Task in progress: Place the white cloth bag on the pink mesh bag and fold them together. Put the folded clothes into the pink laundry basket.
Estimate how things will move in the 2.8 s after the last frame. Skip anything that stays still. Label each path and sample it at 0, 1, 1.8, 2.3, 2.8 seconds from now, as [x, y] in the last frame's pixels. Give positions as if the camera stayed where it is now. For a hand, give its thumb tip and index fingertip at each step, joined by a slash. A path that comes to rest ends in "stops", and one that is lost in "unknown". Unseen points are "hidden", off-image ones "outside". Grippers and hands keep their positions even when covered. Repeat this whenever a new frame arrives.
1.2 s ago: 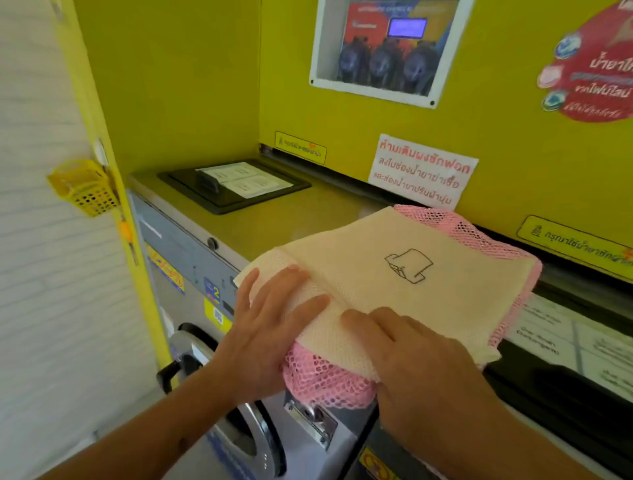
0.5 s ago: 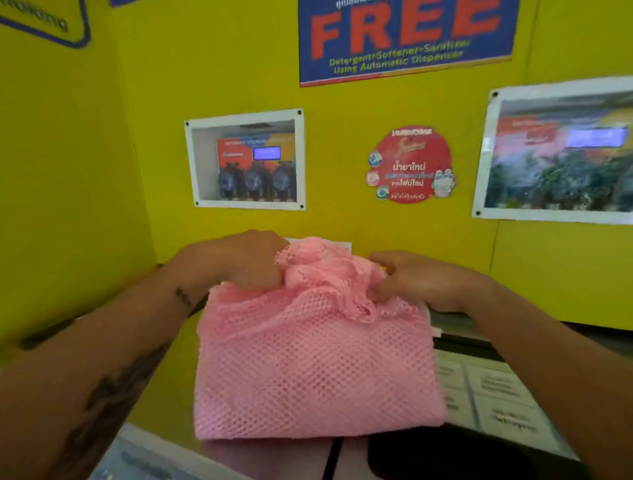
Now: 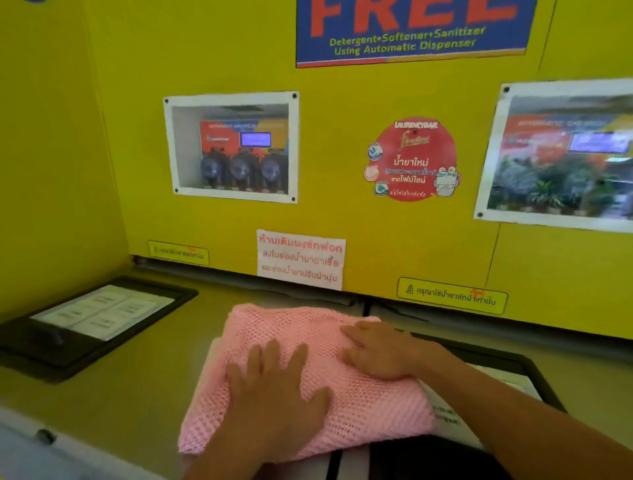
pink mesh bag and white cloth bag bundle: [309, 376] outside hidden hidden hidden
left hand: [329, 384]/[302, 336] outside unknown
right hand: [340, 352]/[343, 338] [267, 438]/[248, 363] unknown

